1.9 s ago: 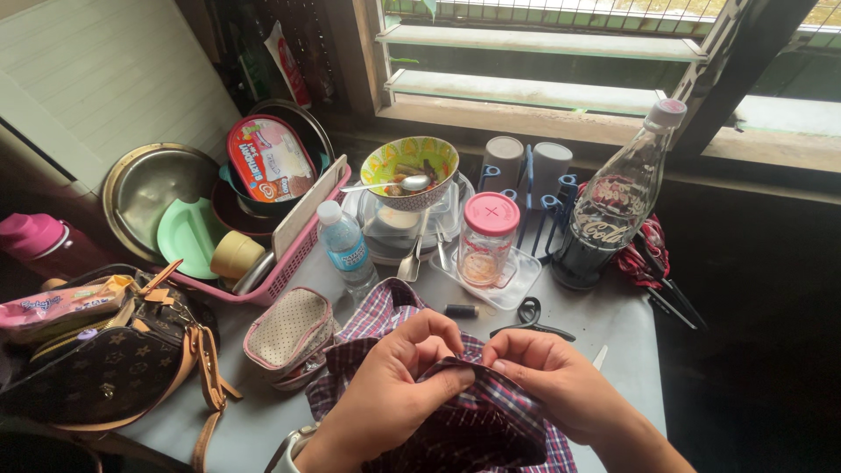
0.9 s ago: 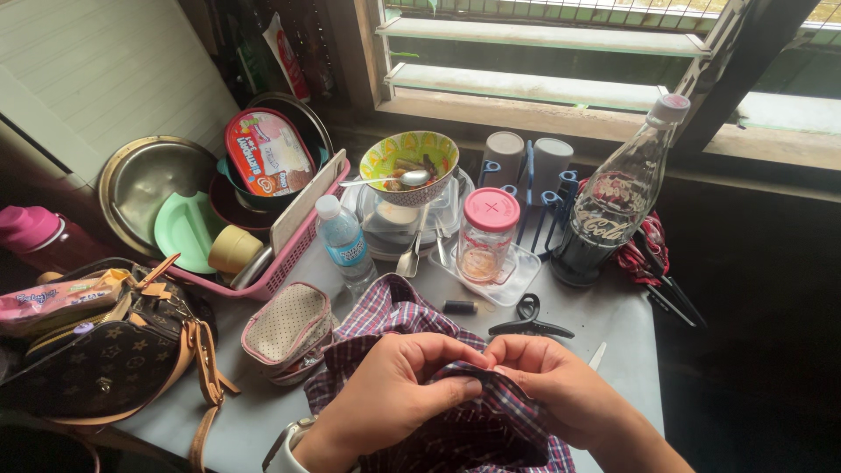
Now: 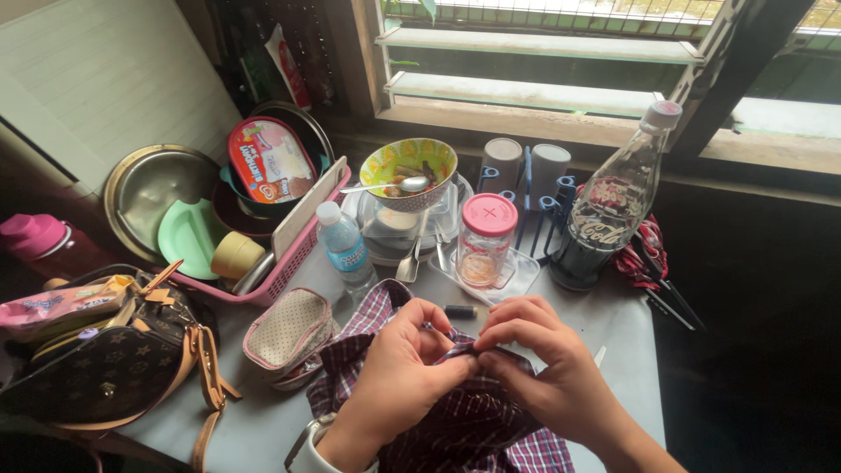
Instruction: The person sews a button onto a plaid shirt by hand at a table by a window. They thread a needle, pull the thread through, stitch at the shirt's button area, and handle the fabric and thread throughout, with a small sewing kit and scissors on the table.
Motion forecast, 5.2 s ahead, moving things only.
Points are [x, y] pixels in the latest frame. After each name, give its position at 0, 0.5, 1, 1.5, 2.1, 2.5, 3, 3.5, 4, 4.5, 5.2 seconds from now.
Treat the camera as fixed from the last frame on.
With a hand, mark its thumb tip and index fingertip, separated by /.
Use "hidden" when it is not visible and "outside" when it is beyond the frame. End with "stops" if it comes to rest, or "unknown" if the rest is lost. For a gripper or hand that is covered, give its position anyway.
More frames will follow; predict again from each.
purple plaid shirt: [449, 397] [449, 391] [451, 391] [449, 392] [447, 389] [444, 386] [431, 377] stops
sewing needle with thread: [473, 351] [517, 335] [772, 306] [495, 372] [491, 366] [489, 364] [482, 349] [488, 354] [494, 358] [486, 303] [523, 316]
left hand: [473, 361]/[449, 332] [466, 354]/[440, 327] [467, 355]/[441, 338] [465, 360]/[469, 345] [465, 357]/[472, 350] [470, 356]/[472, 350] [473, 348]/[472, 338] [464, 350]/[464, 335] [454, 370]/[455, 368] [470, 372]/[473, 373] [485, 364]/[488, 362]
right hand: [482, 365]/[480, 351] [604, 291]/[574, 288] [790, 251]/[780, 255] [519, 384]/[522, 372] [505, 377]/[507, 369] [505, 378]/[509, 368] [495, 364]/[501, 360] [488, 343]/[491, 336] [502, 364]/[502, 356] [495, 329]/[492, 331] [540, 269]/[531, 284]

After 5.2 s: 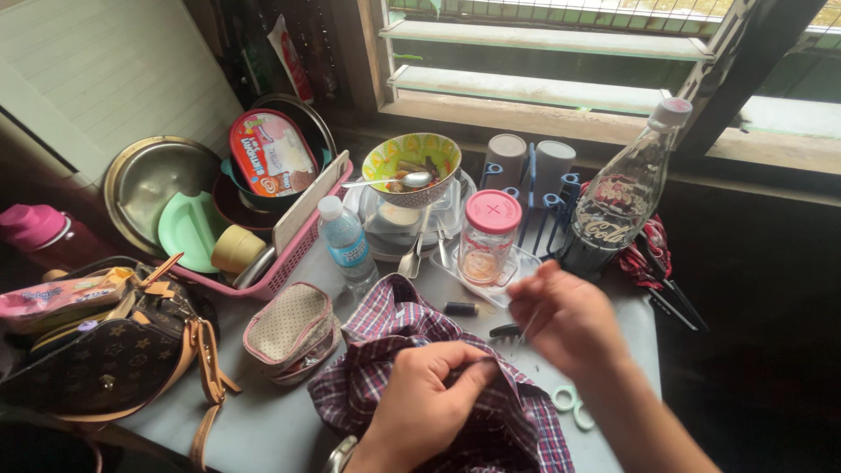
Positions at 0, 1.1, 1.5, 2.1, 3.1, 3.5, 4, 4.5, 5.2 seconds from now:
purple plaid shirt: [439, 381] [447, 387] [446, 391] stops
sewing needle with thread: [528, 315] [654, 268] hidden hidden hidden [526, 323] [651, 274] [525, 323] [482, 342]
left hand: [490, 364]/[492, 362] [475, 340]/[480, 348] [475, 339]/[476, 345] [479, 357]/[475, 357] [479, 355]/[465, 338] [460, 346]/[448, 334] [431, 344]/[423, 328] [444, 355]/[437, 334] [466, 361]/[452, 344]
right hand: [546, 269]/[537, 283] [660, 255]/[665, 258] [497, 366]/[489, 350] [496, 364]/[489, 366] [492, 359]/[489, 356] [546, 323]/[532, 320] [666, 276]/[659, 280] [536, 322]/[531, 316] [489, 348]/[487, 351]

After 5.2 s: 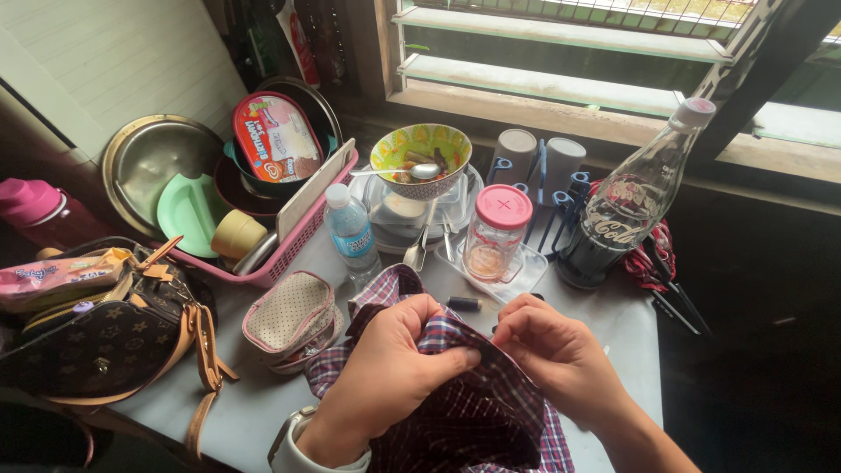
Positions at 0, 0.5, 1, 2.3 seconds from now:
left hand: [477, 358]/[463, 340] [481, 360]/[463, 343] [485, 361]/[468, 347] [498, 375]/[482, 357]
right hand: [500, 345]/[498, 348] [502, 350]/[500, 351] [505, 355]/[500, 357] [512, 370]/[510, 369]

